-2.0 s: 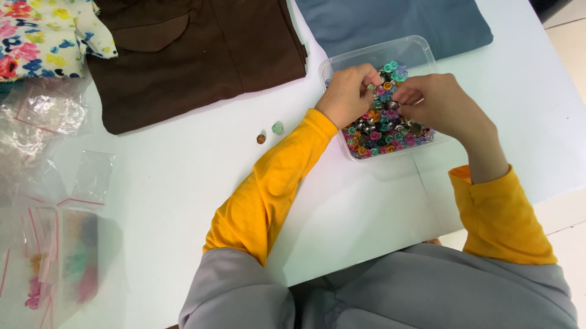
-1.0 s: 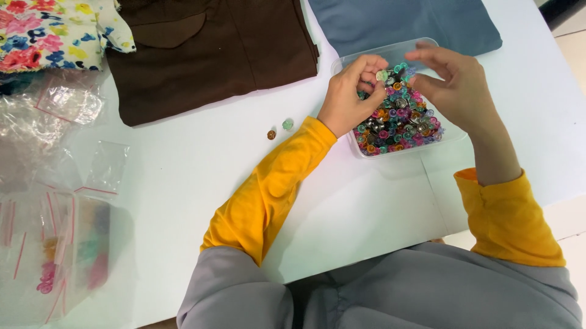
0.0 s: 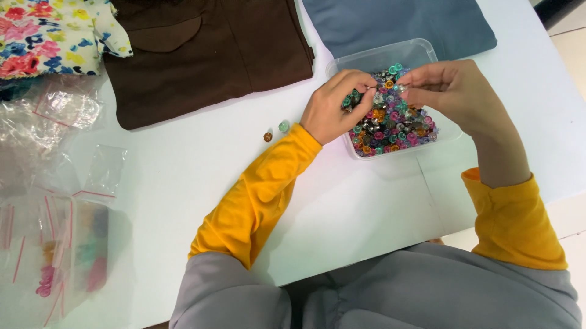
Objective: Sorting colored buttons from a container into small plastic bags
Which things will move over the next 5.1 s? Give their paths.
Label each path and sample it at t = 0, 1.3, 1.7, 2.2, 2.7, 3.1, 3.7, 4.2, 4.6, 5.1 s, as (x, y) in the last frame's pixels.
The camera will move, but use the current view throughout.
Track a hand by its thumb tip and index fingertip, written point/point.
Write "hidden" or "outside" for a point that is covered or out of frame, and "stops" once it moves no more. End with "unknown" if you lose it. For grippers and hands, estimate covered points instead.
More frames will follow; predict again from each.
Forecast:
pale green button: (374, 89) (230, 143) (230, 145) (230, 148) stops
pale green button: (402, 90) (247, 145) (248, 141) stops
left hand: (372, 92)/(375, 83) (227, 150)/(226, 146) (229, 154)/(226, 149) (227, 156)/(223, 154) (227, 156)/(223, 153) (228, 155)/(224, 147) stops
right hand: (405, 98)/(400, 85) (248, 139)/(246, 141) (249, 136)/(244, 135) (265, 139)/(264, 138) (263, 138)/(261, 138) (272, 134)/(268, 129) (275, 133)/(272, 123) (267, 134)/(264, 137) (269, 133)/(265, 136) (273, 137)/(268, 136)

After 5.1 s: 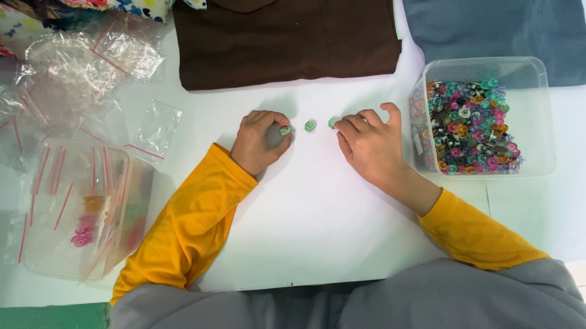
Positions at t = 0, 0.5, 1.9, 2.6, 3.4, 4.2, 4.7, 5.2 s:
pale green button: hidden hidden hidden hidden hidden hidden (482, 89) (343, 144)
pale green button: hidden hidden hidden hidden hidden (460, 138) (475, 105) (372, 137)
left hand: (288, 137)/(286, 126) (298, 136)/(298, 120) (459, 111)/(467, 102) (490, 102)/(487, 102) (502, 87)/(481, 102) (510, 87)/(510, 99) (479, 96)/(485, 84) (344, 149)/(344, 141)
right hand: (341, 129)/(338, 127) (356, 142)/(354, 133) (495, 117)/(488, 104) (512, 107)/(495, 109) (505, 113)/(492, 107) (478, 140)/(476, 137) (505, 108)/(500, 104) (378, 144)/(379, 135)

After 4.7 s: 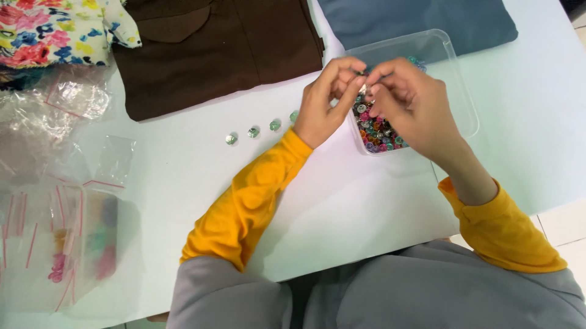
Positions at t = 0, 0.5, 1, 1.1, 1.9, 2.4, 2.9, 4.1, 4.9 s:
pale green button: (361, 75) (278, 147) (281, 145) (280, 144) (275, 137) stops
pale green button: (363, 90) (301, 136) (300, 140) (301, 140) (294, 129) stops
left hand: (360, 82)/(362, 70) (280, 152)/(278, 144) (281, 151)/(277, 146) (280, 153)/(278, 148) (276, 146)/(274, 142) (274, 146)/(272, 141) (279, 144)/(270, 132) (380, 114)/(377, 105) (382, 119)/(399, 88)
right hand: (376, 88)/(371, 86) (300, 141)/(298, 132) (300, 143)/(301, 140) (298, 143)/(300, 139) (293, 136)/(293, 131) (293, 136)/(294, 131) (298, 145)/(298, 137) (410, 108)/(404, 96) (428, 92)/(412, 84)

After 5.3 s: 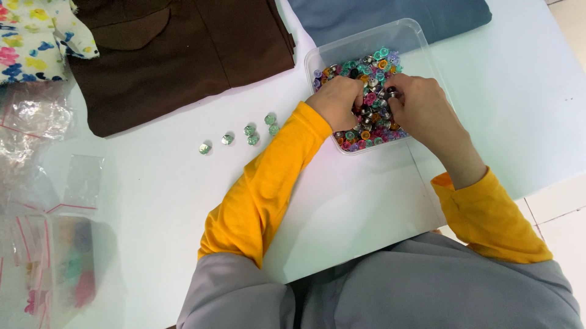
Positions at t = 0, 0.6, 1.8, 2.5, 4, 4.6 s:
pale green button: hidden hidden (378, 87) (355, 58) (223, 159) (221, 158)
pale green button: hidden hidden (391, 83) (373, 81) (221, 155) (222, 154)
left hand: (354, 117)/(357, 106) (355, 90)/(364, 89) (373, 83)/(370, 91) (346, 60)/(357, 53) (210, 170)/(209, 166) (210, 169)/(205, 165)
right hand: (393, 101)/(389, 89) (384, 97)/(385, 89) (396, 83)/(388, 77) (382, 74)/(373, 71) (230, 152)/(231, 154) (238, 152)/(232, 157)

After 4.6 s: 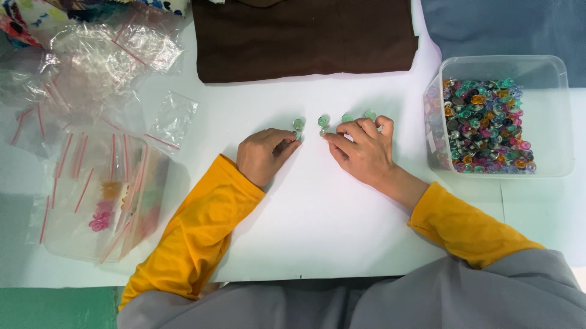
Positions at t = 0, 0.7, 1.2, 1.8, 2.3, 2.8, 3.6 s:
pale green button: (299, 136) (299, 136) (300, 135) (325, 131) (303, 133) stops
pale green button: (324, 133) (325, 131) (325, 132) (351, 131) stops
left hand: (296, 144)/(293, 139) (296, 144)/(293, 138) (298, 143)/(297, 138) (324, 138)/(324, 131) (467, 148)/(484, 117) (446, 139)/(464, 112) (476, 108)/(485, 103)
right hand: (335, 135)/(329, 138) (335, 135)/(330, 137) (336, 137)/(332, 137) (376, 125)/(370, 111) (464, 155)/(484, 103) (458, 147)/(476, 113) (511, 121)/(501, 96)

